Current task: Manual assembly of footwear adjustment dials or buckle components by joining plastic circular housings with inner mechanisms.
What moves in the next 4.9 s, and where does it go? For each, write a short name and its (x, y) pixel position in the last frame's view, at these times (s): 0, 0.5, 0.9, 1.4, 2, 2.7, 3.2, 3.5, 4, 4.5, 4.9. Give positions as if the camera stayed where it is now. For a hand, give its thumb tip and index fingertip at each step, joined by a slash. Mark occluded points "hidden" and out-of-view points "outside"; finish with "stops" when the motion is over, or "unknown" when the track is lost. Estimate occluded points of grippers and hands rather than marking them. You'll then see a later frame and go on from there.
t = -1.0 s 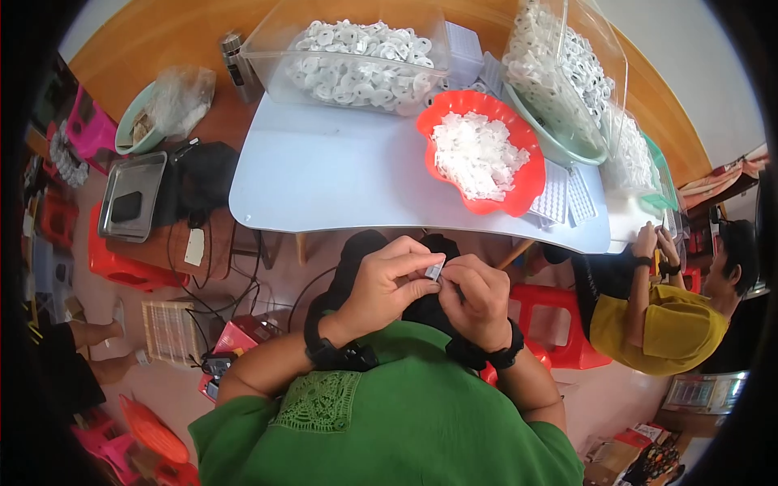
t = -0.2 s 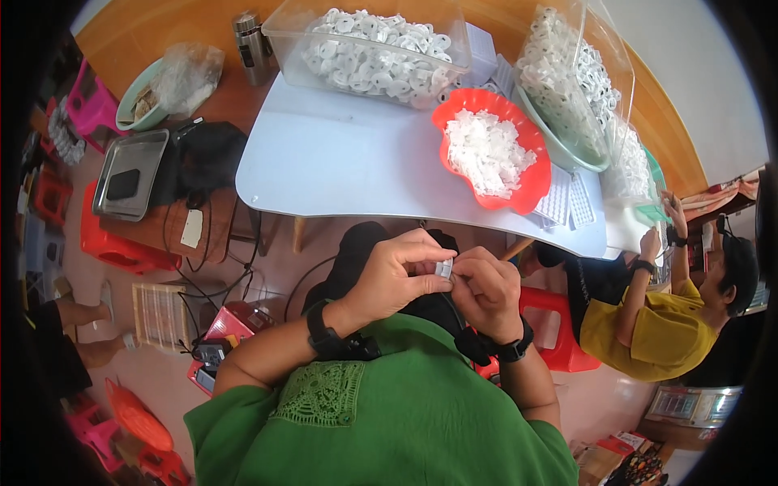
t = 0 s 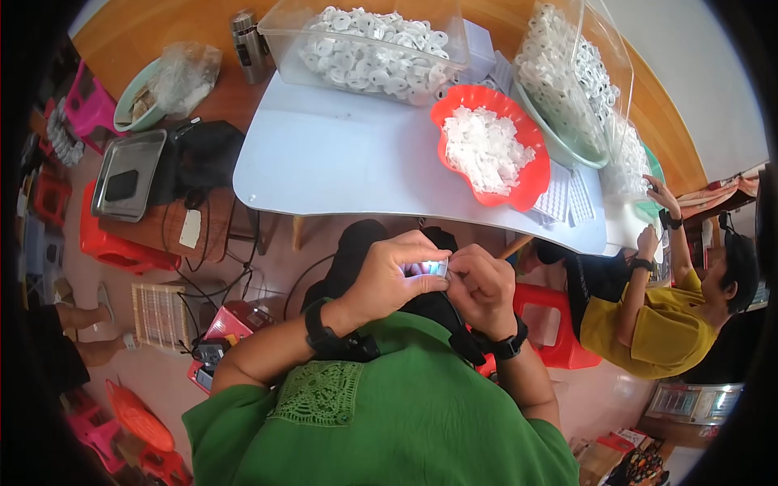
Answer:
white round plastic dial housing: (438, 269) (440, 268) (425, 237) (423, 213) (414, 216) (415, 222) (426, 223) (435, 228) (442, 240) stops
small translucent white plastic insert: hidden hidden hidden hidden hidden hidden (503, 171) (488, 210) (452, 240) (447, 240) (446, 236)
left hand: (442, 283)/(452, 255) (443, 285)/(456, 256) (420, 238)/(434, 224) (414, 216)/(428, 198) (404, 214)/(420, 199) (402, 219)/(420, 206) (414, 219)/(433, 209) (420, 223)/(442, 212) (429, 242)/(449, 221) stops
right hand: (453, 274)/(458, 270) (452, 276)/(456, 274) (525, 191)/(526, 188) (498, 180)/(497, 177) (498, 181)/(492, 176) (507, 169)/(507, 168) (512, 172)/(509, 174) (496, 209)/(492, 204) (464, 247)/(467, 239) (457, 250)/(461, 243) (461, 238)/(462, 234)

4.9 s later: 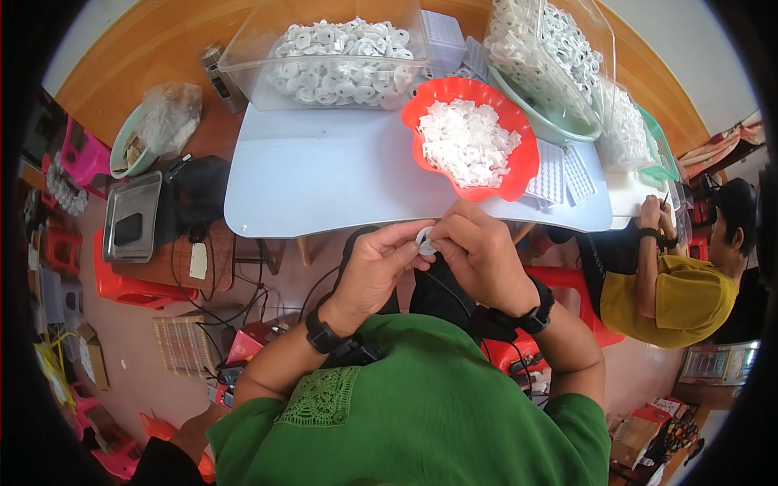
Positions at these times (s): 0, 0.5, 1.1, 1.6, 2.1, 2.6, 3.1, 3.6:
white round plastic dial housing: (425, 241) (425, 242) (426, 242) (420, 247) (423, 239) (398, 141) hidden hidden
left hand: (416, 244)/(431, 223) (417, 244)/(431, 224) (415, 244)/(428, 223) (412, 247)/(424, 228) (417, 242)/(426, 218) (387, 135)/(400, 139) (420, 244)/(429, 240) (331, 271)/(343, 262)
right hand: (443, 241)/(442, 237) (442, 241)/(443, 238) (435, 242)/(445, 236) (427, 245)/(435, 243) (437, 237)/(440, 240) (467, 264)/(468, 263) (470, 275)/(471, 275) (420, 310)/(419, 305)

